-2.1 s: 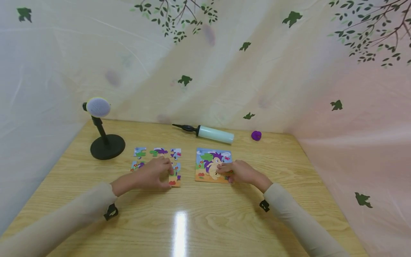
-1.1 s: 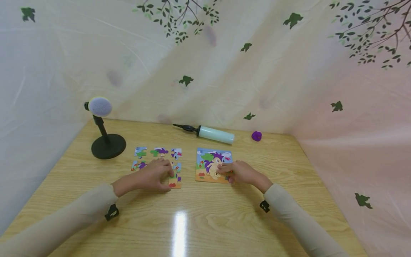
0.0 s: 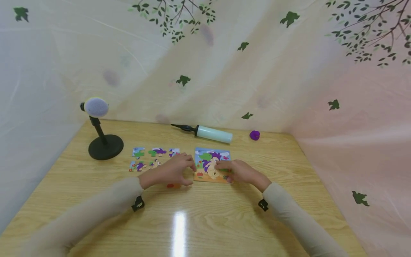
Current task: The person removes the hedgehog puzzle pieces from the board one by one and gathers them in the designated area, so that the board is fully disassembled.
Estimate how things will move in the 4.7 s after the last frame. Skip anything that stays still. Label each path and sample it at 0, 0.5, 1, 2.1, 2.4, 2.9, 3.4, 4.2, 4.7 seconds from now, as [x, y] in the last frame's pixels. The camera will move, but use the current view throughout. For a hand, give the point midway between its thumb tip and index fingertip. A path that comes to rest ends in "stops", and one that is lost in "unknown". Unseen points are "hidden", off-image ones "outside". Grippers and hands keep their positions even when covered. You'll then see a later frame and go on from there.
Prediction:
left hand: [194, 178] [208, 175] [210, 176] stops

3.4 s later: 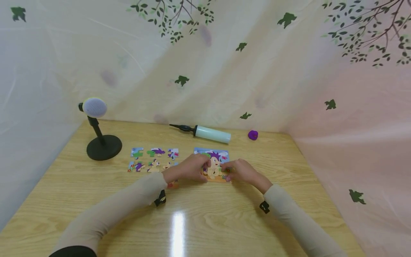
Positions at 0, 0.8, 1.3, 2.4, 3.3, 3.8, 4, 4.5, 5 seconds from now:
puzzle piece with tan hedgehog belly: [214, 173] [214, 173] [214, 172] [212, 172] [180, 171] [164, 177] [159, 180] [155, 182] [154, 182]
left hand: [209, 175] [210, 175] [211, 175] [209, 173] [177, 170] [160, 177] [157, 179] [153, 182] [152, 182]

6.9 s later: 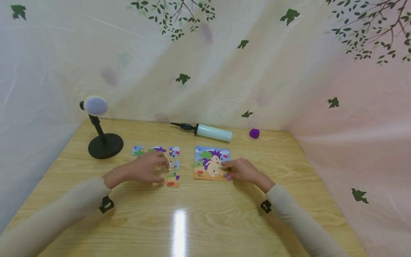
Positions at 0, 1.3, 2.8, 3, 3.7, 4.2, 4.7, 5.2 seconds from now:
green and orange corner puzzle piece with purple patch: [225, 176] [225, 176] [226, 175] [225, 175] [225, 174] [222, 174] [210, 169] [192, 163]
left hand: [166, 175] [218, 172] [223, 175] [223, 174] [223, 174] [219, 173] [208, 169] [189, 163]

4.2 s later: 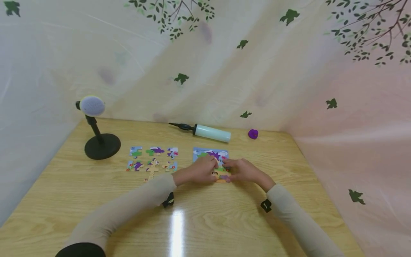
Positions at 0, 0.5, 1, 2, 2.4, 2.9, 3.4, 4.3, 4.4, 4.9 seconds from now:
green and orange corner puzzle piece with purple patch: [221, 175] [209, 170] [191, 164] [152, 174] [145, 177] [136, 179] [133, 180] stops
left hand: [217, 173] [207, 169] [188, 164] [151, 173] [143, 175] [134, 177] [130, 178] stops

